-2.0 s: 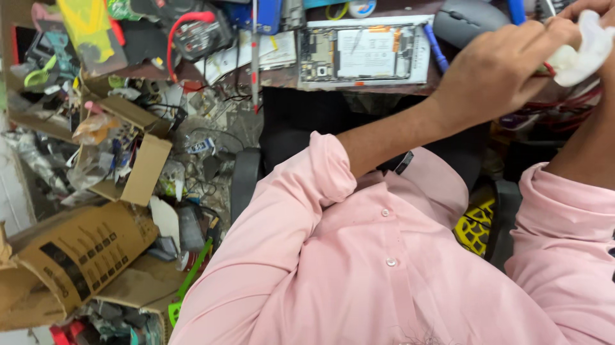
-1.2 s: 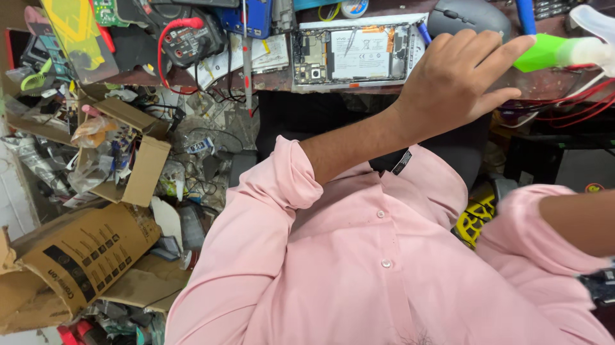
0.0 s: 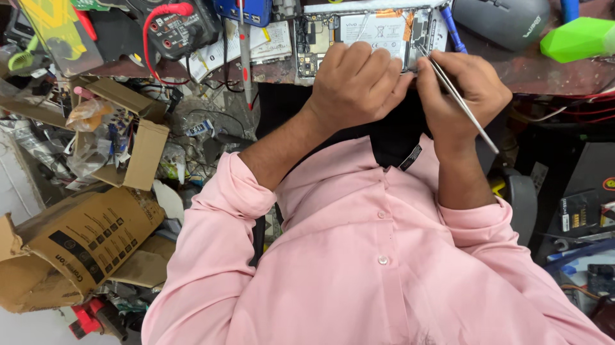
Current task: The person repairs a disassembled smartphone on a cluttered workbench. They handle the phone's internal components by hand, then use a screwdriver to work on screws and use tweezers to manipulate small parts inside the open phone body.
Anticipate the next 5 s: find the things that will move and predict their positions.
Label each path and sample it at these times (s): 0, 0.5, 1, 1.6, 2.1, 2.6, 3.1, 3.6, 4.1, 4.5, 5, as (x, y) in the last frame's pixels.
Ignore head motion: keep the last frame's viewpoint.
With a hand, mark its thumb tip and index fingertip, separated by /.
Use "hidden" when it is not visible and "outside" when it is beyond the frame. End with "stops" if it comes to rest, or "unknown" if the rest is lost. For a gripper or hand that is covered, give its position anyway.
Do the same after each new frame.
straight metal tweezers: (459, 100) (457, 103) (454, 102) (457, 102) (460, 97) (475, 82) (482, 88) (471, 94) (477, 88) (481, 79) (491, 87)
left hand: (405, 71)/(393, 62) (405, 75)/(399, 69) (405, 78)/(401, 64) (408, 76)/(402, 61) (407, 76)/(404, 62) (407, 79)/(402, 65) (409, 81)/(403, 65) (409, 76)/(405, 62) (407, 80)/(404, 63) stops
right hand: (423, 61)/(435, 56) (420, 63)/(429, 56) (420, 63)/(427, 55) (421, 61)/(428, 55) (423, 59)/(427, 53) (425, 54)/(429, 47) (428, 55)/(432, 52) (427, 60)/(430, 54) (429, 60)/(430, 52) (428, 57)/(429, 50) (440, 58)/(439, 51)

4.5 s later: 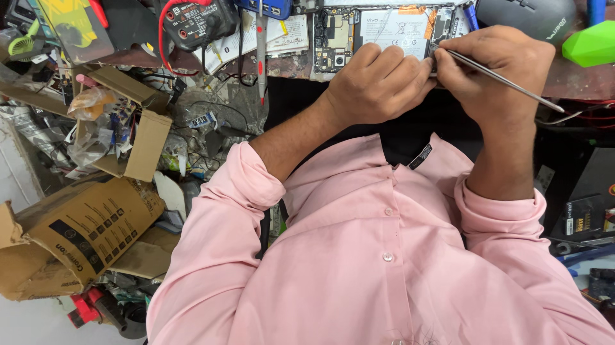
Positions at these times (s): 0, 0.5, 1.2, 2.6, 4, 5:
straight metal tweezers: (500, 79) (510, 87) (526, 81) (503, 67) (477, 81) (476, 81)
left hand: (425, 77)/(423, 59) (428, 79)/(424, 63) (415, 67)/(426, 53) (421, 66)/(418, 61) (425, 65)/(422, 63) (426, 64)/(422, 61)
right hand: (447, 54)/(449, 47) (459, 56)/(459, 49) (469, 41)/(474, 32) (466, 29)/(469, 16) stops

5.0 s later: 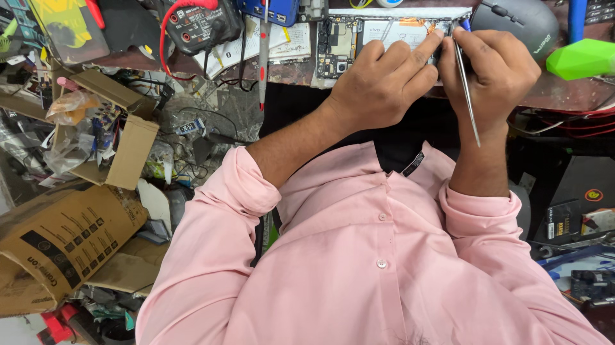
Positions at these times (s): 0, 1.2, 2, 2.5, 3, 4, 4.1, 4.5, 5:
straight metal tweezers: (467, 91) (466, 89) (462, 93) (483, 81) (486, 80) (488, 80) (485, 82) (469, 89) (460, 92)

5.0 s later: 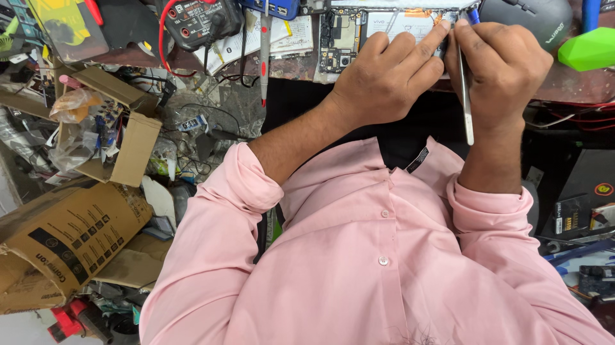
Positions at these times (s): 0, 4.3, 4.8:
straight metal tweezers: (465, 86) outside outside
left hand: (427, 68)/(418, 65) outside/(466, 11) outside

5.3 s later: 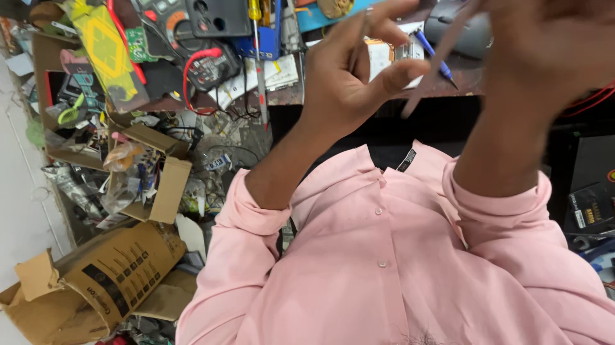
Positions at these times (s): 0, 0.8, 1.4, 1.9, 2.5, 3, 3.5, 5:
straight metal tweezers: (359, 40) (407, 118) (406, 100) (409, 105) (410, 104) (410, 105) (408, 105) (404, 118)
curved-tip metal tweezers: (440, 56) (433, 150) (476, 80) (476, 72) (480, 64) (477, 66) (479, 59) hidden
left hand: (408, 68)/(394, 17) (430, 120)/(416, 151) (414, 92)/(408, 63) (414, 91)/(404, 64) (414, 90)/(406, 65) (418, 91)/(408, 65) (417, 92)/(406, 66) (409, 91)/(395, 79)
right hand: outside (406, 110)/(411, 103) (441, 59)/(446, 35) (442, 56)/(446, 42) (440, 54)/(510, 30) (437, 55)/(480, 35) (437, 53)/(470, 50) (488, 29)/(508, 5)

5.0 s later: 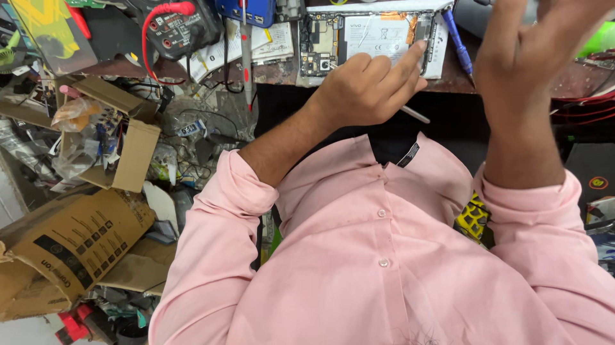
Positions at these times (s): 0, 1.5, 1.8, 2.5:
blue precision screwdriver: (458, 44) (458, 44) (453, 39) (446, 25)
left hand: (417, 80)/(404, 62) (392, 48)/(392, 21) unknown
right hand: (522, 16)/outside (489, 9)/(498, 18) (455, 52)/(458, 42) (436, 53)/(435, 40)

